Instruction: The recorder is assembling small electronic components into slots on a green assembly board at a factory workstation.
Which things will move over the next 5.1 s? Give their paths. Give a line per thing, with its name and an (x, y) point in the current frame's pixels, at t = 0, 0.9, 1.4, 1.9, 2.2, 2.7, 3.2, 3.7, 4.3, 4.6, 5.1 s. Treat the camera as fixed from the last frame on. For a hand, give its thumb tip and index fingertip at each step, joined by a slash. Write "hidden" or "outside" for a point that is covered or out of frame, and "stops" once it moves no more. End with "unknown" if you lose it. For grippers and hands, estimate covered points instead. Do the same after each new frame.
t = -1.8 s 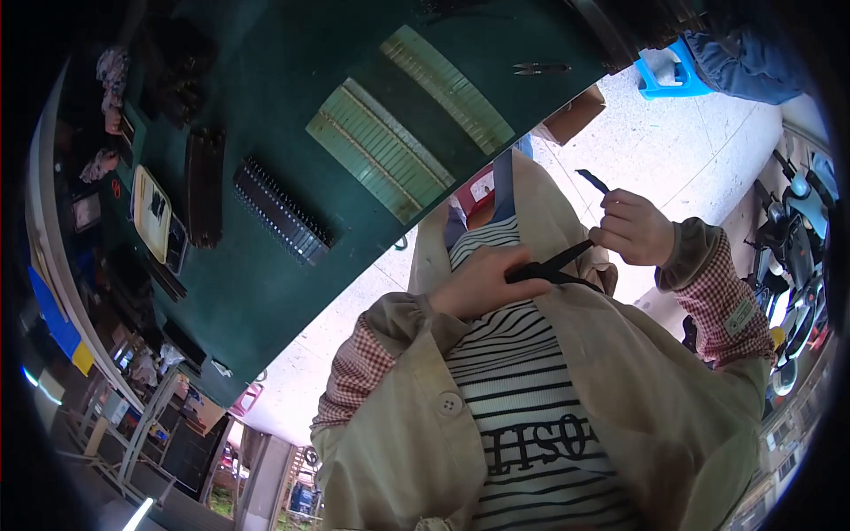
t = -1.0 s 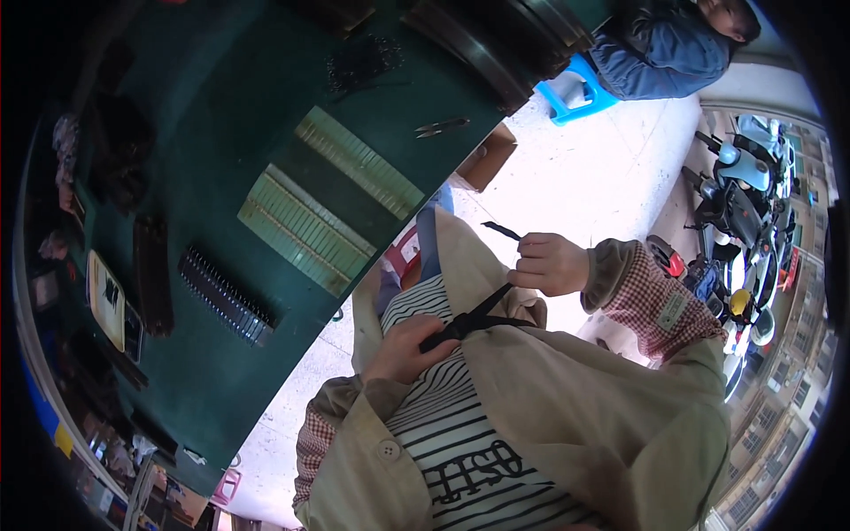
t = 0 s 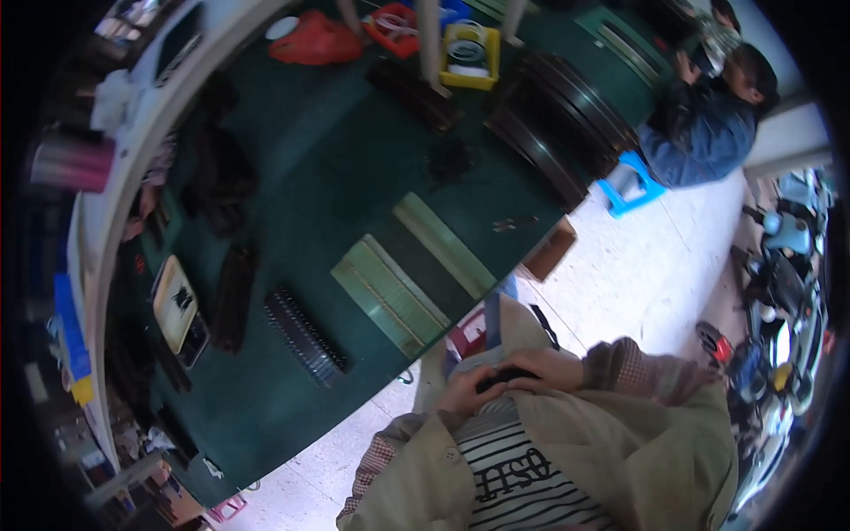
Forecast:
left hand: (505, 389)/(495, 381) (473, 344)/(481, 351) (470, 351)/(471, 354) (467, 393)/(458, 386) (452, 397)/(449, 391) (472, 418)/(469, 409) (454, 395)/(457, 384) (476, 379)/(471, 375) (420, 400)/(421, 391) (423, 409)/(425, 402) (424, 399)/(425, 392)
right hand: (513, 386)/(503, 370) (501, 375)/(490, 366) (489, 380)/(481, 369) (491, 391)/(481, 377) (543, 367)/(531, 358) (548, 394)/(532, 384) (537, 360)/(524, 357) (522, 362)/(519, 357) (550, 313)/(543, 307) (566, 371)/(551, 360) (588, 351)/(593, 347)

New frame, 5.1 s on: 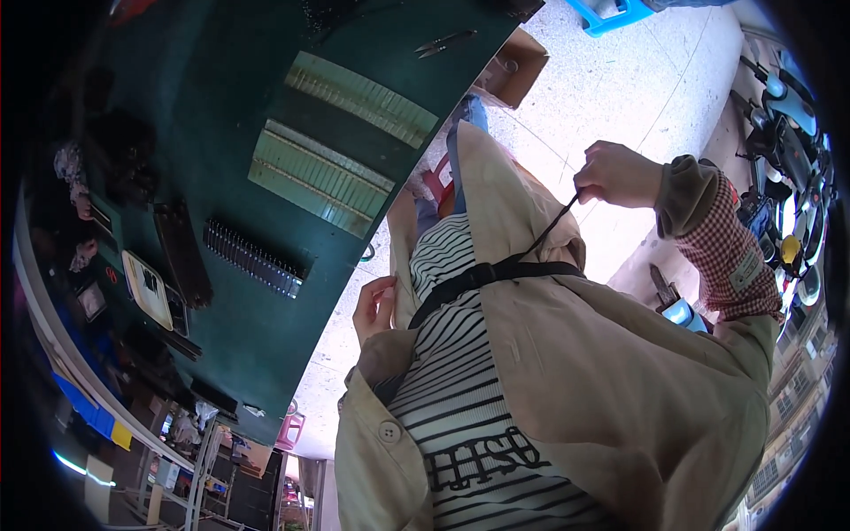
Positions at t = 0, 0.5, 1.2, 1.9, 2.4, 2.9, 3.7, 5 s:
black ribbed row of components: (252, 259) (252, 259) (252, 259) (252, 259) (252, 259) (252, 259) (254, 261) (258, 280)
left hand: (390, 289)/(390, 280) (465, 295)/(493, 254) (395, 324)/(398, 323) (452, 303)/(458, 307) (359, 250)/(365, 239) (328, 300)/(332, 292) (330, 258)/(333, 254) (326, 314)/(325, 303)
right hand: (583, 200)/(589, 194) (600, 136)/(605, 136) (581, 290)/(577, 282) (629, 157)/(625, 149) (363, 202)/(339, 199) (382, 275)/(360, 262) (223, 216)/(218, 198) (216, 189)/(219, 182)

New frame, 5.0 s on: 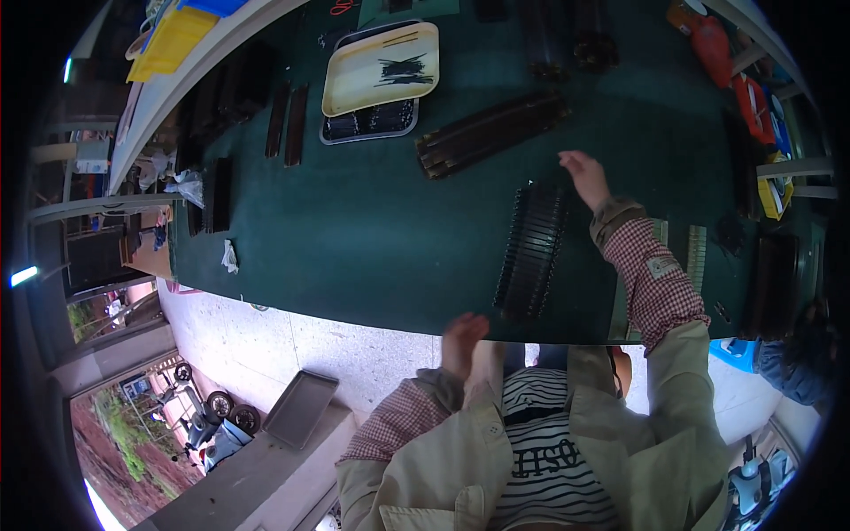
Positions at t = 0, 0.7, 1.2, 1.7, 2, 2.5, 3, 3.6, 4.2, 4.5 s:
bundle of long dark brown strips: (493, 133) (483, 135) (478, 135) (497, 135) (489, 132) (467, 155) (442, 178) stops
left hand: (465, 321)/(471, 313) (410, 145)/(421, 144) (398, 143)/(401, 141) (460, 121)/(445, 124) (466, 120)/(456, 140) (446, 161)/(435, 176) (405, 210)/(403, 199) (544, 458)/(563, 453) (532, 469)/(551, 466) (524, 468)/(544, 466)
right hand: (561, 158)/(557, 153) (537, 95)/(543, 109) (532, 99)/(525, 98) (547, 136)/(539, 151) (504, 130)/(503, 147) (473, 151)/(477, 159) (526, 211)/(513, 203) (590, 412)/(592, 401) (648, 392)/(649, 385) (682, 357)/(682, 351)

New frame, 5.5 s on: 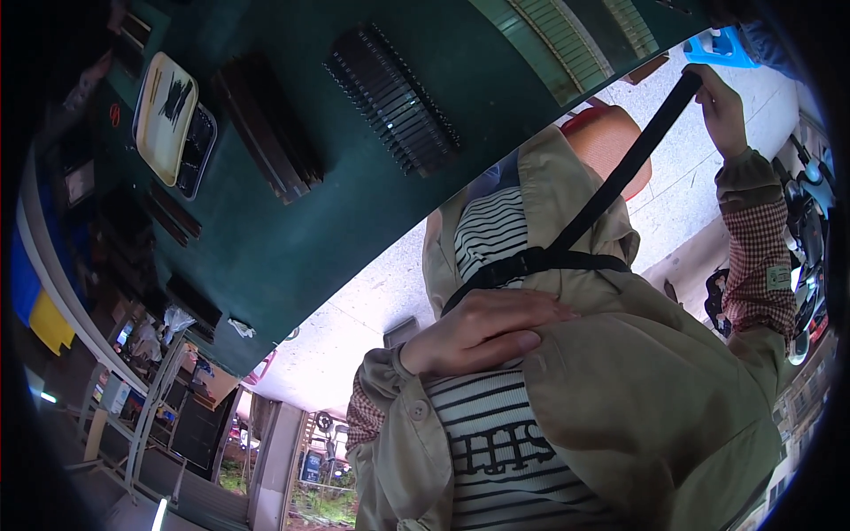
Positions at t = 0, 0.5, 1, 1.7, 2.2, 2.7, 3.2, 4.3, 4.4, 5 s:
left hand: (539, 340)/(564, 316) (524, 308)/(546, 282) (572, 265)/(555, 243) (579, 274)/(562, 254) (577, 269)/(558, 250) (586, 269)/(571, 244) (587, 263)/(572, 248) (277, 199)/(279, 196) (261, 189)/(262, 185) (283, 149)/(298, 137)
right hand: (703, 86)/(688, 65) (666, 106)/(650, 85) (604, 253)/(589, 237) (625, 238)/(612, 230) (626, 241)/(612, 230) (629, 224)/(617, 211) (637, 228)/(627, 216) (465, 186)/(451, 171) (447, 177)/(432, 161) (294, 149)/(316, 116)

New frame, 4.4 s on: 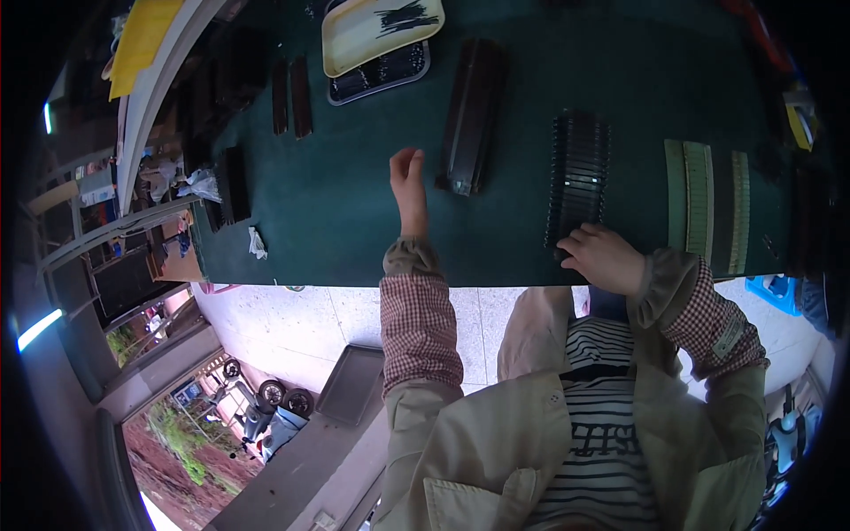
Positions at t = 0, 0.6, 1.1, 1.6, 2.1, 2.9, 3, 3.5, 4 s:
bundle of long dark brown strips: (473, 115) (481, 114) (481, 185) (480, 244) (474, 256) (612, 148) (660, 134) (728, 81) (741, 78)
left hand: (415, 151)/(414, 148) (455, 139)/(463, 139) (470, 228)/(476, 216) (466, 274)/(467, 265) (461, 276)/(484, 269) (580, 155)/(597, 168) (636, 131)/(642, 148) (716, 73)/(713, 90) (735, 73)/(715, 80)
right hand: (569, 270)/(565, 251) (471, 149)/(494, 139) (488, 218)/(512, 208) unknown

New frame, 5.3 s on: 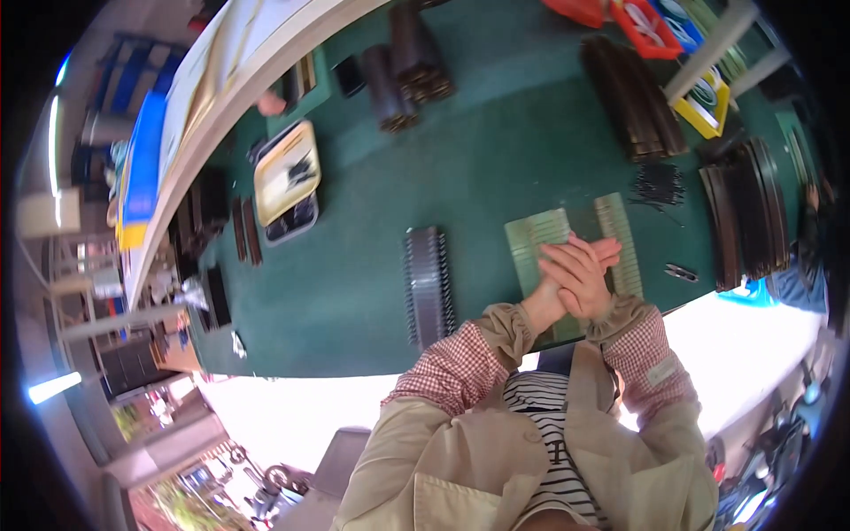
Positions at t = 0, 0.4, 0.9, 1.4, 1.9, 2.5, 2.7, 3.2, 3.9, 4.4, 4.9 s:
black ribbed row of components: (429, 287) (429, 287) (429, 287) (424, 290) (415, 298) (358, 316) stops
pale yellow tray: (287, 173) (287, 173) (287, 173) (287, 173) (287, 173) (287, 173) (304, 165) (292, 176) (323, 307) (338, 306) (340, 304)
bunch of thin black sticks: (300, 171) (300, 171) (300, 171) (300, 171) (300, 171) (300, 171) (300, 171) (300, 171) (300, 171) (340, 311) (347, 317)
left hand: (579, 238)/(607, 233) (425, 327)/(439, 314) (448, 346)/(454, 344) (457, 336)/(458, 336) (464, 349)/(466, 346) (385, 348)/(388, 355) (359, 350)/(361, 359) (317, 301)/(326, 295) (353, 342)/(358, 333) (359, 342)/(364, 333) (362, 342)/(366, 333)
right hand: (558, 289)/(544, 261) (521, 290)/(522, 273) (487, 268)/(488, 249) (434, 221)/(437, 213) (424, 221)/(426, 214) (361, 160)/(374, 152) (361, 144)/(369, 143) (368, 152)/(372, 154) (359, 280)/(353, 263) (367, 316)/(354, 292) (377, 316)/(371, 309)

